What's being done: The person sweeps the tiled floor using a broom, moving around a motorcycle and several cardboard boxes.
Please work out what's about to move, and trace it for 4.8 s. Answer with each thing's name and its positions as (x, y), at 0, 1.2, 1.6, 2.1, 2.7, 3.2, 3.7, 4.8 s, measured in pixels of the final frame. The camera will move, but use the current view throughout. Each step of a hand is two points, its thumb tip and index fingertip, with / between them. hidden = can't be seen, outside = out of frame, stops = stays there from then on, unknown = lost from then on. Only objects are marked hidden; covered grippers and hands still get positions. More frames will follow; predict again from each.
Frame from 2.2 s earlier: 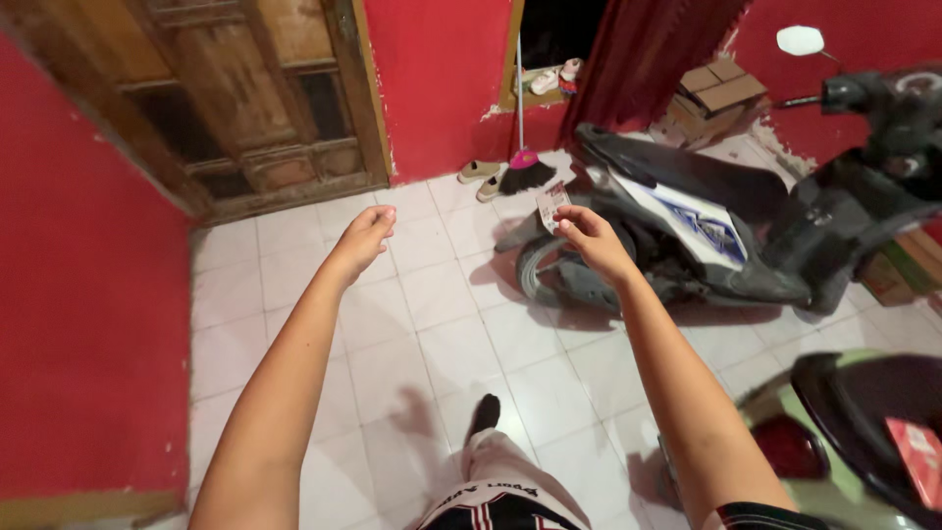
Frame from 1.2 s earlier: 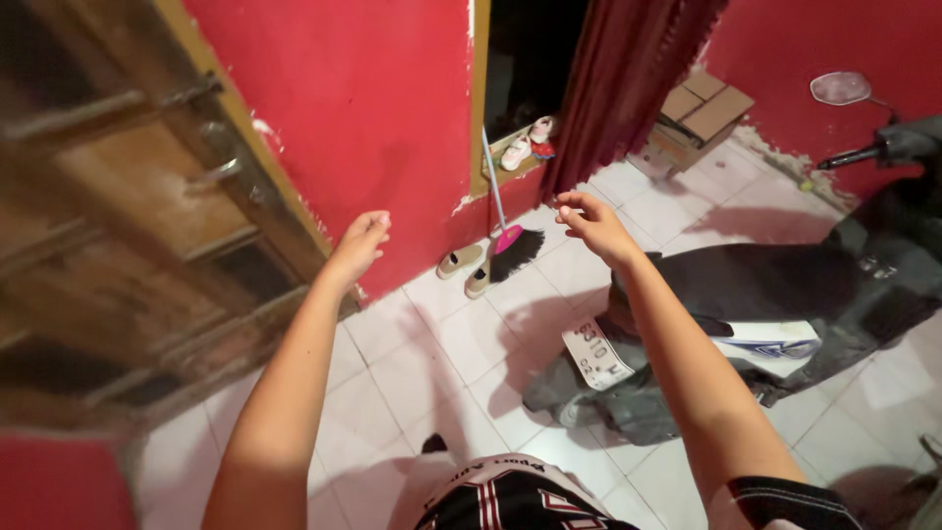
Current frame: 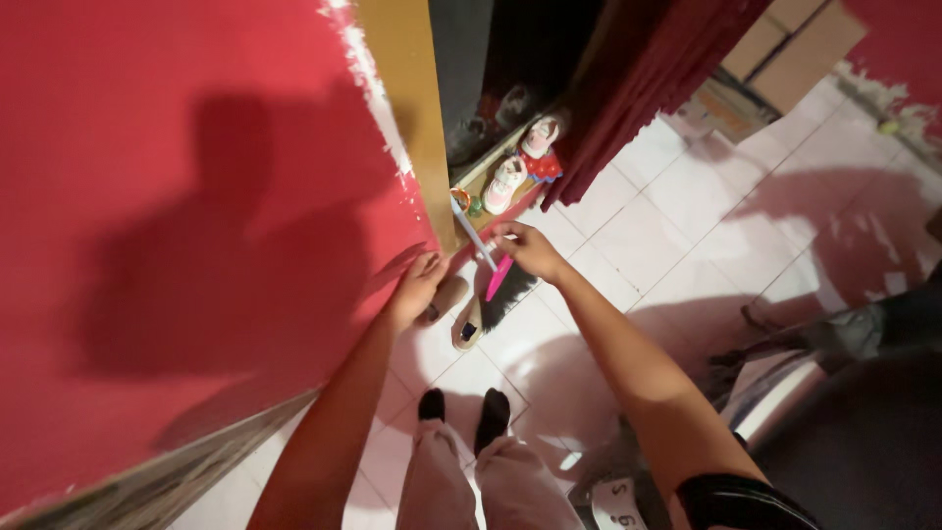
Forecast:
pink broom with black bristles: (489, 259) (525, 277) (552, 322) (532, 455) outside outside outside outside
left hand: (442, 262)/(442, 257) (547, 260)/(553, 233) (613, 345)/(621, 341) outside outside outside outside outside
right hand: (496, 239)/(494, 232) (537, 264)/(536, 255) (577, 335)/(592, 315) (561, 529)/(561, 494) outside outside outside outside

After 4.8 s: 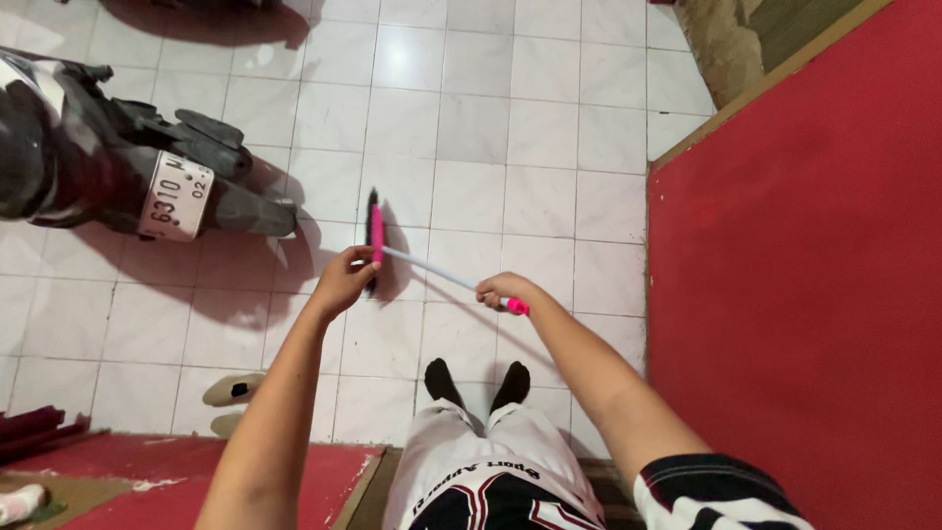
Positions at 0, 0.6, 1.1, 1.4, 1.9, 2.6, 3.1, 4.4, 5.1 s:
pink broom with black bristles: (425, 266) (614, 254) (520, 267) (490, 249) (626, 240) (464, 184) (570, 165) (608, 149) (576, 104)
left hand: (378, 264)/(371, 251) (419, 251)/(414, 237) (422, 259)/(415, 245) (436, 251)/(428, 237) (462, 245)/(452, 232) (401, 172)/(395, 164) (403, 152)/(397, 146) (481, 125)/(470, 123) (485, 119)/(472, 118)
right hand: (477, 288)/(480, 295) (598, 291)/(600, 297) (547, 299)/(548, 303) (546, 283)/(546, 288) (630, 279)/(629, 282) (515, 207)/(514, 211) (579, 203)/(578, 208) (619, 185)/(624, 190) (616, 142)/(615, 147)

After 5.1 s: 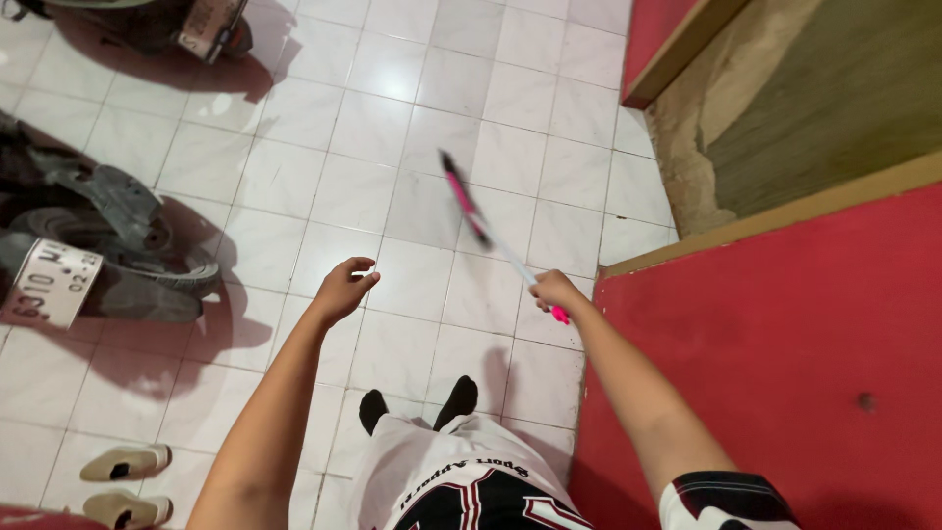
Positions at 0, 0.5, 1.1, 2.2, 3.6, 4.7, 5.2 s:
pink broom with black bristles: (497, 244) (483, 286) (493, 258) (530, 178) (570, 168) (536, 140) (612, 110)
left hand: (377, 275)/(370, 263) (375, 299)/(366, 288) (378, 286)/(369, 272) (410, 142)/(406, 136) (441, 130)/(434, 128) (461, 130)/(450, 128) (486, 100)/(476, 98)
right hand: (533, 292)/(533, 295) (492, 323)/(491, 328) (529, 303)/(526, 304) (543, 231)/(539, 235) (567, 206)/(565, 210) (561, 176)/(562, 178) (625, 159)/(622, 163)

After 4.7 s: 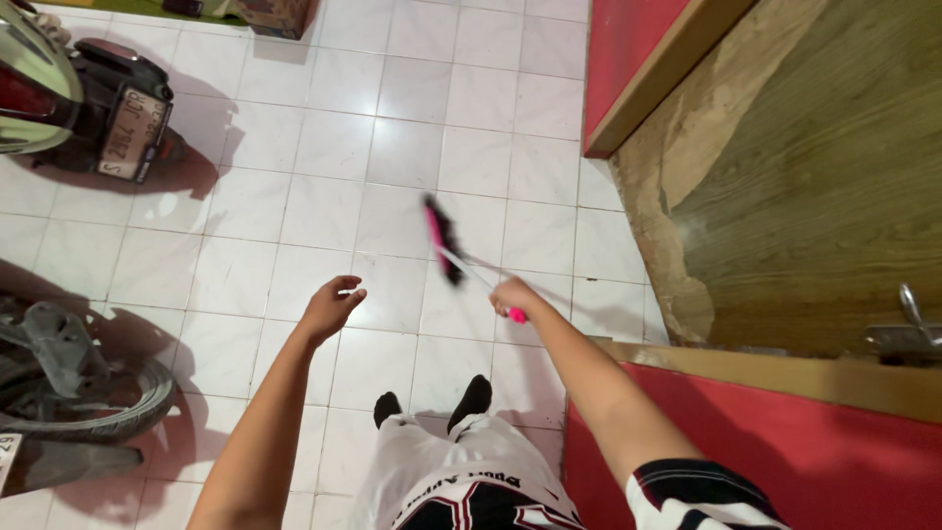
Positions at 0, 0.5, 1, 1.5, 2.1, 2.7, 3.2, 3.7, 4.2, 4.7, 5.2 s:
pink broom with black bristles: (464, 266) (543, 225) (478, 230) (361, 173) (500, 151) (487, 89) (508, 117) (505, 52) (442, 55) outside outside
left hand: (364, 294)/(358, 284) (387, 261)/(382, 250) (352, 204)/(351, 199) (300, 162)/(299, 160) (344, 138)/(342, 136) (401, 80)/(395, 81) (388, 85)/(381, 85) (382, 46)/(377, 47) (326, 17)/(323, 22) outside outside
right hand: (493, 303)/(495, 305) (561, 279)/(560, 282) (478, 263)/(477, 266) (414, 204)/(412, 207) (500, 194)/(500, 198) (522, 138)/(522, 143) (521, 151)/(521, 157) (539, 97)/(538, 103) (453, 86)/(454, 89) (433, 21)/(430, 25) (533, 29)/(531, 37)

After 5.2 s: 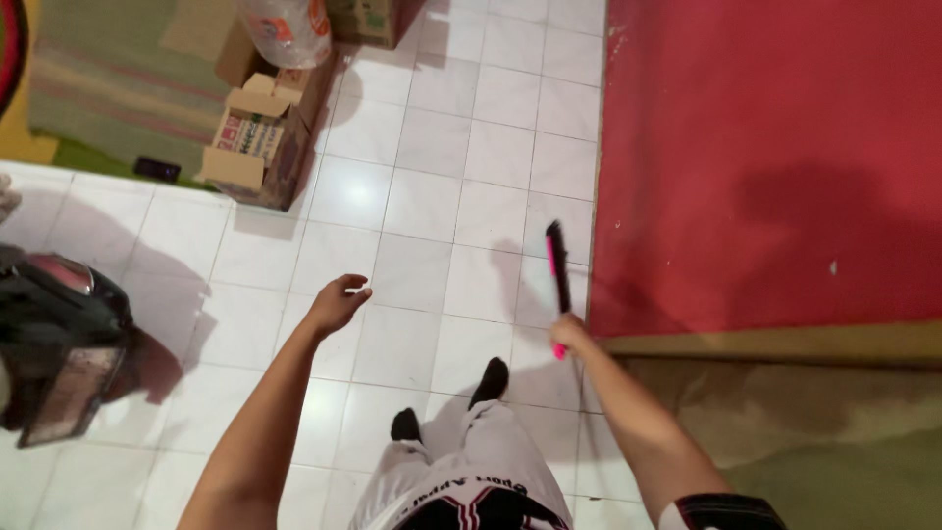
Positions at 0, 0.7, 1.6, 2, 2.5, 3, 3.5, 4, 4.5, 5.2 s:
pink broom with black bristles: (559, 291) (515, 216) (452, 161) (523, 142) (412, 139) (541, 133) (496, 127) (576, 84) (513, 99) (602, 67)
left hand: (369, 291)/(363, 280) (412, 248)/(402, 238) (371, 156)/(364, 153) (363, 141)/(359, 140) (349, 135)/(345, 134) (393, 99)/(387, 99) (422, 93)/(413, 94) (461, 69)/(452, 72) (441, 73)/(430, 76) (461, 36)/(452, 38)
right hand: (551, 330)/(549, 340) (549, 257)/(548, 261) (494, 194)/(495, 198) (525, 186)/(527, 191) (451, 169)/(452, 172) (554, 172)/(553, 175) (523, 156)/(523, 159) (593, 124)/(591, 131) (540, 125)/(542, 127) (608, 96)/(607, 101)

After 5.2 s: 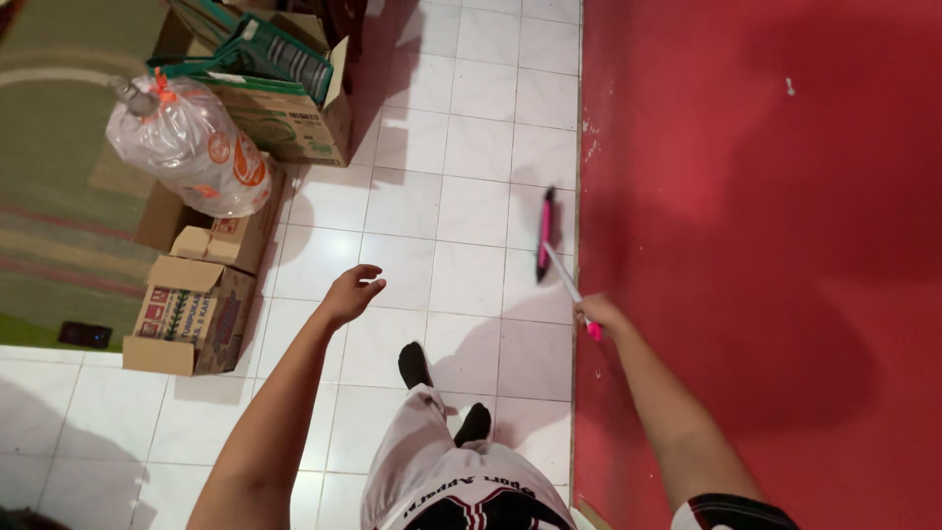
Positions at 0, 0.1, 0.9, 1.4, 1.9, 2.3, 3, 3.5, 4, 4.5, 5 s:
pink broom with black bristles: (559, 268) (555, 262) (413, 208) (546, 189) (444, 160) (558, 131) (511, 147) (580, 124) (436, 90) (519, 73) (470, 72)
left hand: (382, 281)/(376, 270) (371, 271)/(365, 262) (328, 195)/(325, 190) (364, 172)/(360, 169) (392, 158)/(383, 157) (423, 125)/(413, 123) (438, 114)/(429, 111) (414, 108)/(406, 108) (370, 72)/(365, 76) (378, 45)/(374, 49) (373, 43)/(369, 48)
right hand: (568, 305)/(567, 309) (553, 296)/(552, 297) (465, 233)/(465, 238) (546, 218)/(546, 221) (494, 189)/(495, 194) (593, 174)/(588, 177) (568, 178)/(565, 178) (582, 159)/(582, 165) (471, 119)/(473, 121) (537, 116)/(538, 121) (496, 100)/(497, 102)

